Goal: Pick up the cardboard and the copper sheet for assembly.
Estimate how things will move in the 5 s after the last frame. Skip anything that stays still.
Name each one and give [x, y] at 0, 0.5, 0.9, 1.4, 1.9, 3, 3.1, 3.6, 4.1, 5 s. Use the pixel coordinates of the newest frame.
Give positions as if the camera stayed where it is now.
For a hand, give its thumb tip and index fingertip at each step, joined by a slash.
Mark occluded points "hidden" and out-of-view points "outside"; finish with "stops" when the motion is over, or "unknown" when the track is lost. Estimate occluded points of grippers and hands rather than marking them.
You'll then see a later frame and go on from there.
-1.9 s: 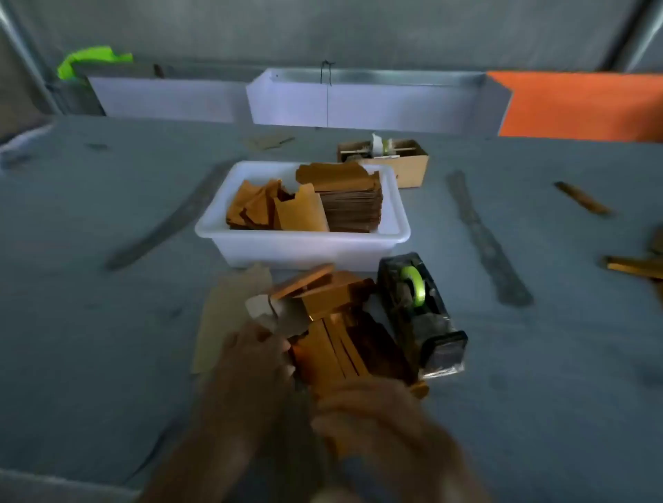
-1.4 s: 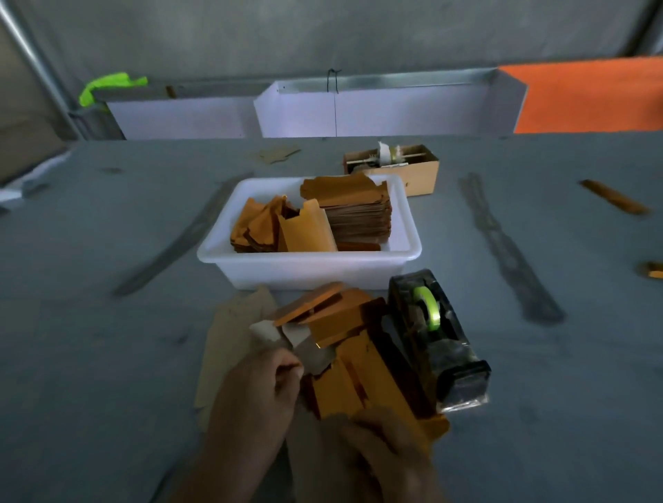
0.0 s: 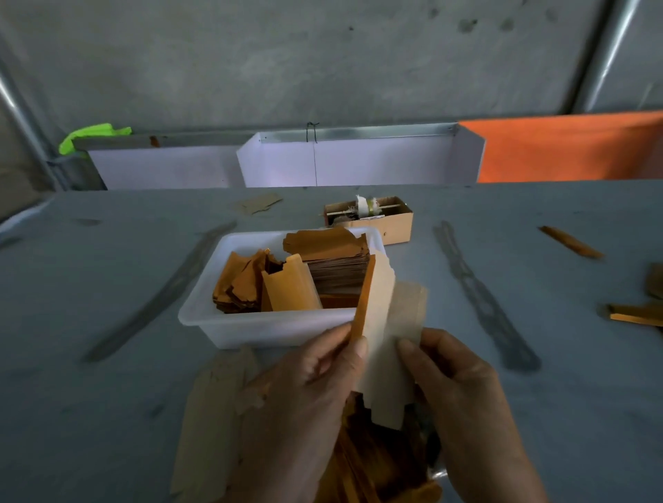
copper-faced cardboard box blank: [387, 340] [390, 353] [384, 355] [397, 369] [403, 386] [350, 409] [352, 415] [399, 442] [412, 451] [423, 450]
left hand: [365, 345]/[378, 325] [371, 343]/[380, 327] [370, 360]/[389, 336] [383, 374]/[397, 345] [395, 374]/[405, 361] [337, 387]/[353, 382] [340, 393]/[357, 390] [387, 422]/[393, 426] [402, 426]/[403, 434] [407, 418]/[413, 431]
right hand: [399, 343]/[391, 338] [408, 349]/[390, 355] [409, 377]/[389, 347] [404, 382]/[396, 363] [412, 382]/[402, 386] [467, 406]/[458, 403] [472, 406]/[465, 410] [440, 414]/[438, 439] [431, 425]/[427, 444] [443, 442]/[443, 463]

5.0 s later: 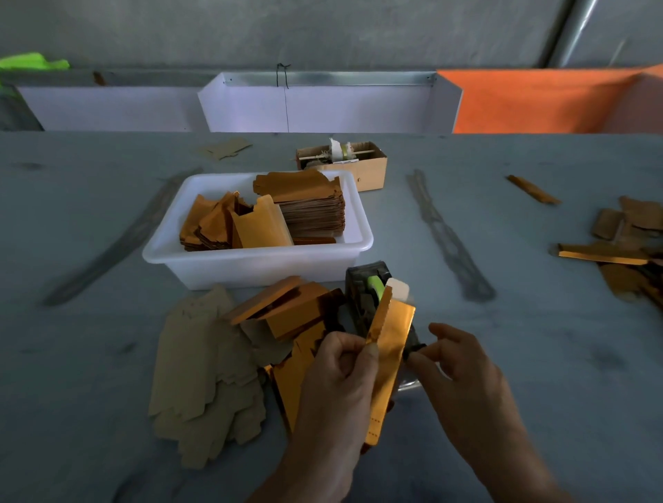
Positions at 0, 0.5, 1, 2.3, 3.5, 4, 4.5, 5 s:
copper-faced cardboard box blank: [388, 361] [396, 352] [390, 364] [382, 377] [377, 366] [480, 318] [448, 333] [478, 331]
left hand: [376, 333]/[380, 345] [388, 337]/[389, 344] [393, 340]/[394, 346] [401, 351]/[408, 359] [380, 331]/[385, 342] [278, 351]/[283, 352] [342, 403]/[340, 345] [344, 411]/[354, 410]
right hand: [407, 355]/[406, 371] [404, 366]/[398, 377] [441, 377]/[431, 375] [397, 354]/[412, 337] [382, 343]/[372, 346] [490, 307]/[481, 295] [463, 328]/[461, 312] [432, 358]/[420, 342]

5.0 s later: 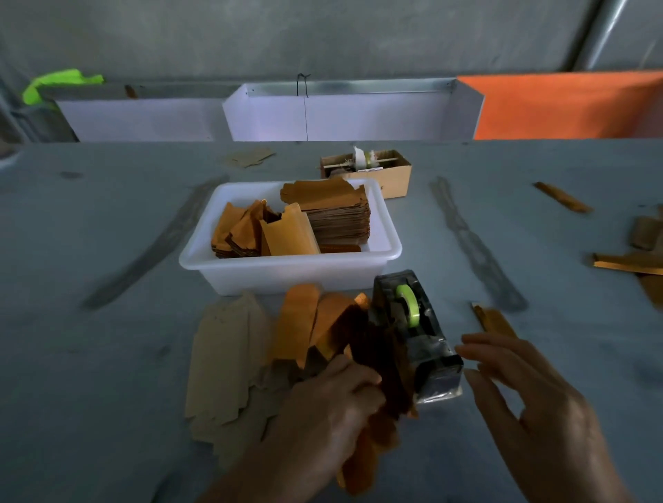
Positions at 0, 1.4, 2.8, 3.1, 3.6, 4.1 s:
copper-faced cardboard box blank: hidden [389, 293] [403, 341] [417, 359] [415, 363] [366, 358]
copper-faced cardboard box blank: hidden [337, 383] [365, 437] stops
left hand: [376, 421]/[387, 421] [327, 342]/[342, 345] [413, 350]/[420, 342] [401, 326]/[415, 366] [406, 348]/[415, 356] [365, 334]/[368, 351]
right hand: [470, 371]/[456, 354] [422, 277]/[421, 298] [410, 358]/[423, 360] [406, 364]/[421, 351] [412, 369]/[420, 356] [477, 334]/[478, 332]

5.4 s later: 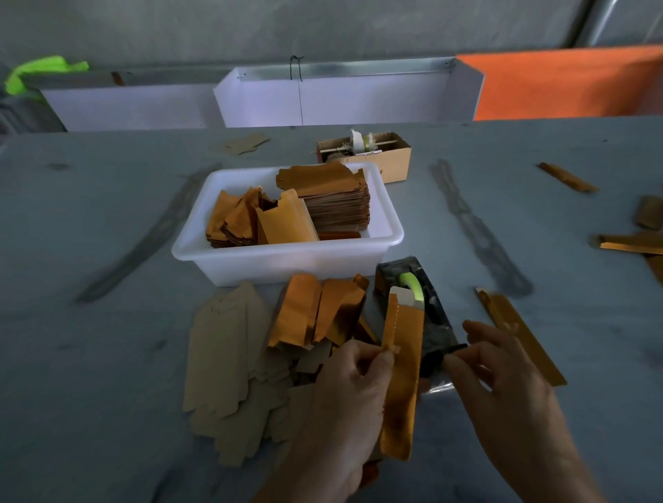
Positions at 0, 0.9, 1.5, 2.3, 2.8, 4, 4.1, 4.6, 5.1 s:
copper-faced cardboard box blank: [402, 371] [401, 383] [405, 386] [422, 390] [423, 394] [515, 296] [534, 301] [486, 310] [523, 330]
copper-faced cardboard box blank: [302, 415] [302, 415] [302, 415] [302, 415] [302, 415] [302, 415] [302, 415] [353, 385] [386, 361]
left hand: [388, 341]/[394, 352] [391, 354]/[403, 361] [402, 371]/[405, 359] [414, 370]/[429, 372] [411, 351]/[421, 367] [308, 314]/[326, 313] [319, 355]/[325, 358] [346, 351]/[325, 357] [377, 354]/[365, 352]
right hand: [444, 360]/[445, 376] [396, 381]/[389, 392] [430, 387]/[404, 376] [410, 370]/[430, 349] [407, 362]/[432, 348] [517, 290]/[512, 265] [540, 289]/[528, 274] [478, 319]/[477, 295] [397, 369]/[394, 356]

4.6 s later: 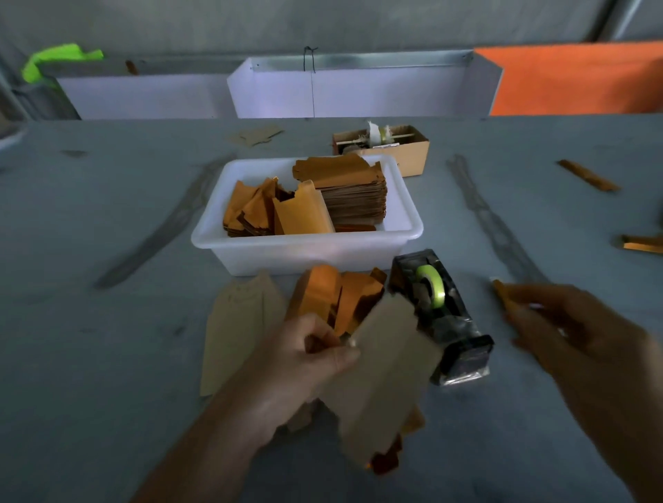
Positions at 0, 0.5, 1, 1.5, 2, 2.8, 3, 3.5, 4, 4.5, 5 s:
copper-faced cardboard box blank: [513, 306] [553, 326] stops
copper-faced cardboard box blank: [381, 375] [422, 353] [463, 329] [453, 358] [452, 380] [439, 332] [461, 342] [472, 354] [469, 355] [495, 367] [493, 373]
left hand: [369, 342]/[346, 348] [403, 346]/[389, 344] [419, 346]/[410, 350] [426, 346]/[432, 347] [429, 364]/[425, 359] [393, 310]/[396, 299] [410, 326]/[432, 326] [428, 335]/[449, 331] [431, 337]/[424, 318] [456, 353]/[475, 347] [458, 357]/[495, 343]
right hand: [507, 314]/[505, 291] [420, 362]/[418, 350] [475, 328]/[426, 345] [428, 374]/[450, 369] [435, 369]/[447, 363] [498, 287]/[497, 292] [464, 297]/[461, 306] [451, 326]/[456, 337] [471, 340]/[475, 351] [481, 361]/[482, 376] [478, 359]/[483, 375]

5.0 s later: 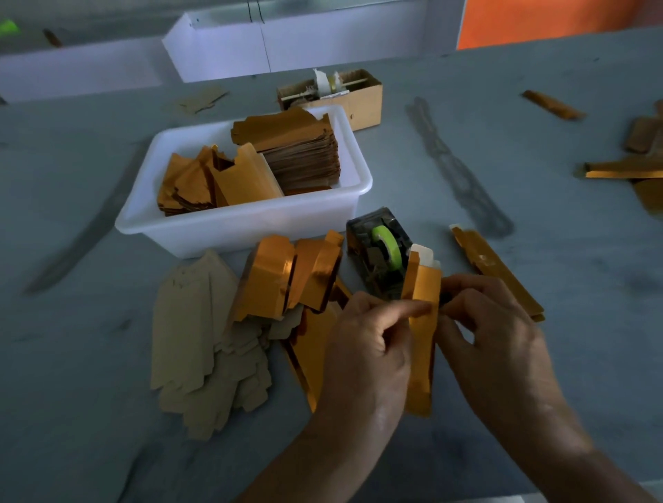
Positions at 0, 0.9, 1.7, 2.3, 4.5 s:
copper-faced cardboard box blank: [422, 330] [429, 299] [414, 356] [418, 360] [468, 258]
copper-faced cardboard box blank: [314, 351] [314, 351] [314, 351] [314, 351] [335, 361]
left hand: [408, 313]/[442, 294] [431, 346]/[434, 313] [415, 325]/[394, 304] [424, 336]/[412, 320] [348, 385]/[312, 323]
right hand: [432, 312]/[436, 328] [434, 318]/[434, 329] [447, 352]/[410, 303] [411, 340]/[431, 319] [468, 247]/[475, 224]

